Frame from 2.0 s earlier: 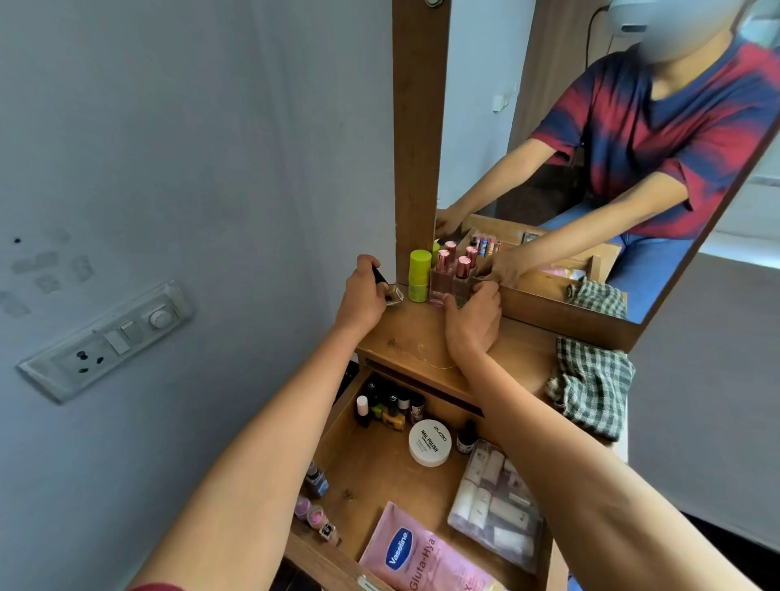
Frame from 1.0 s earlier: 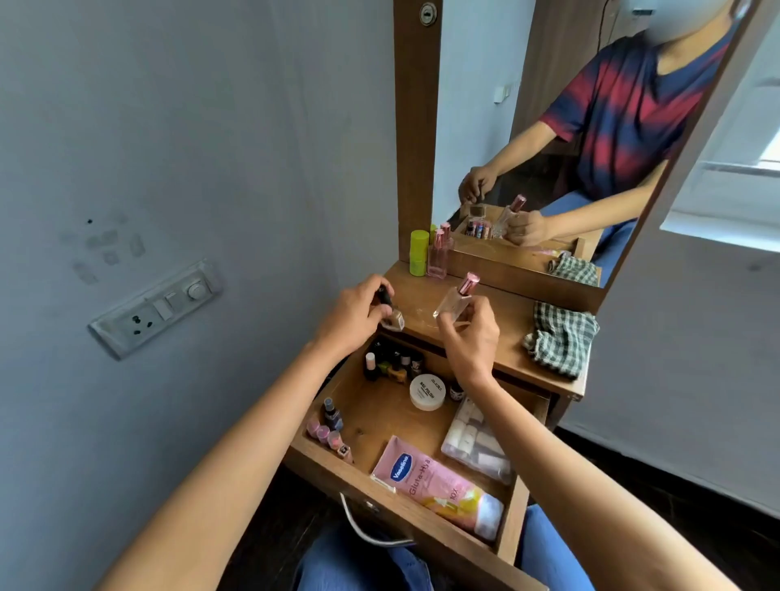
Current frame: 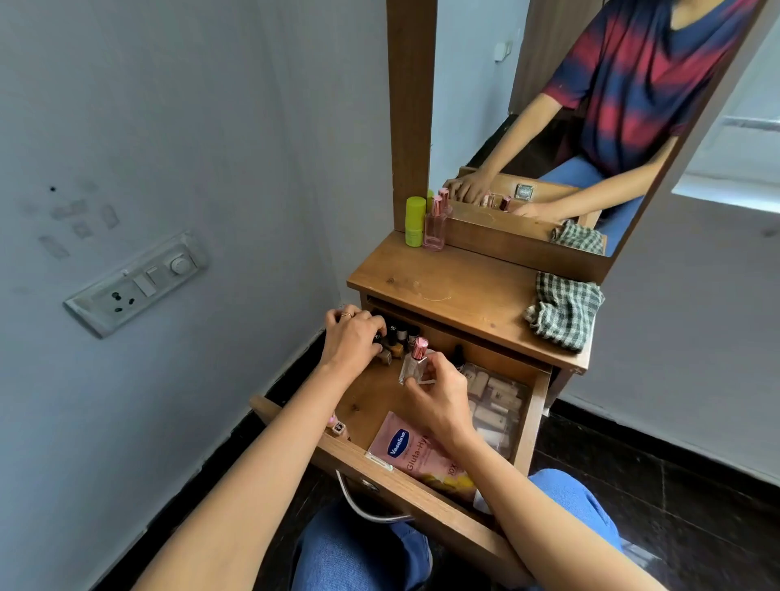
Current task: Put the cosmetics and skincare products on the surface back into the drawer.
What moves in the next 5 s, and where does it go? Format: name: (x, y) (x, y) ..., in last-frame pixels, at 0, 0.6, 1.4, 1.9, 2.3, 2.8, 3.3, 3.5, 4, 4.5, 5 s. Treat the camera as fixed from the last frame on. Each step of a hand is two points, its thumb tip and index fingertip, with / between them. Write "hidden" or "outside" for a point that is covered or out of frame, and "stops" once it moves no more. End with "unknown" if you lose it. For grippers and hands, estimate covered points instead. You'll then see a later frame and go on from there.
clear perfume bottle with pink cap: (416, 363) (391, 372) (335, 378) stops
pink perfume bottle with pink cap: (435, 225) (435, 225) (435, 225) (435, 225) (435, 225) (434, 223) (428, 234) (426, 249) (364, 347) (349, 363) (346, 362)
lime green bottle: (414, 222) (414, 222) (414, 222) (414, 222) (414, 222) (414, 220) (405, 234) (389, 248) (315, 300) (305, 314) (311, 307)
left hand: (382, 345)/(384, 329) (343, 329)/(346, 313) (311, 333)/(317, 323) (333, 314)/(336, 304) (389, 267)/(376, 246) (419, 242)/(403, 223) (414, 249)/(400, 235) (401, 267)/(388, 254) (333, 320)/(320, 309) (321, 331)/(309, 320) (330, 323)/(317, 313)
right hand: (409, 378)/(416, 356) (385, 383)/(395, 375) (340, 396)/(346, 372) (369, 364)/(373, 347) (432, 264)/(444, 244) (430, 242)/(446, 234) (420, 252)/(432, 247) (419, 268)/(428, 265) (368, 367)/(374, 353) (367, 377)/(357, 360) (373, 371)/(369, 354)

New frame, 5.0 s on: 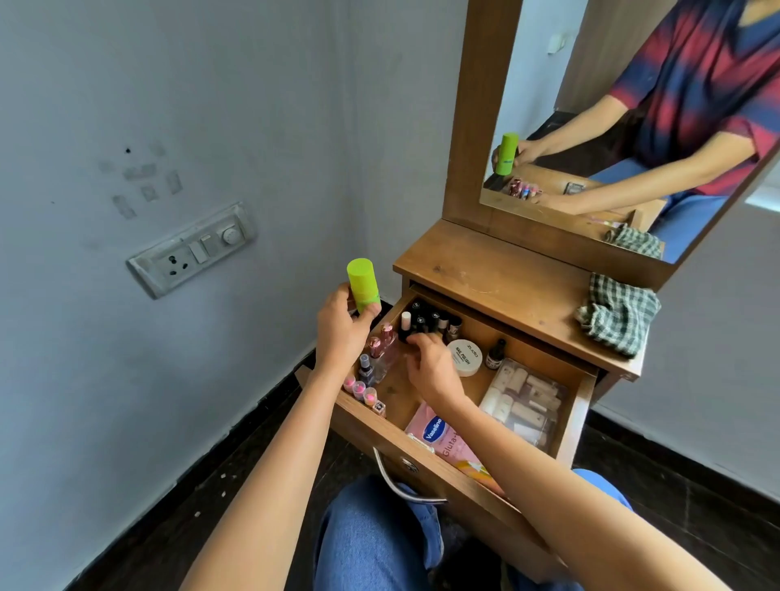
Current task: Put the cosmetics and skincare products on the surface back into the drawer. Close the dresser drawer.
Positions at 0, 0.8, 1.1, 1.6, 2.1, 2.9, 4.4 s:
lime green bottle: (363, 286) (415, 303) (438, 312) (469, 337) (480, 346) (481, 340) (512, 329)
round white cream jar: (464, 357) (427, 372) (492, 372) stops
wooden dresser drawer: (445, 403) (445, 403) (445, 403) (445, 403) (445, 403) (445, 403) (472, 370)
left hand: (378, 304)/(365, 293) (426, 320)/(408, 305) (444, 332)/(427, 315) (471, 354)/(459, 334) (475, 356)/(466, 331) (467, 347)/(464, 322) (445, 380)/(438, 332)
right hand: (412, 356)/(409, 339) (432, 381)/(413, 355) (466, 361)/(461, 341) (472, 360)/(478, 347) (496, 377)/(498, 365) (510, 381)/(510, 368) (488, 424)/(498, 378)

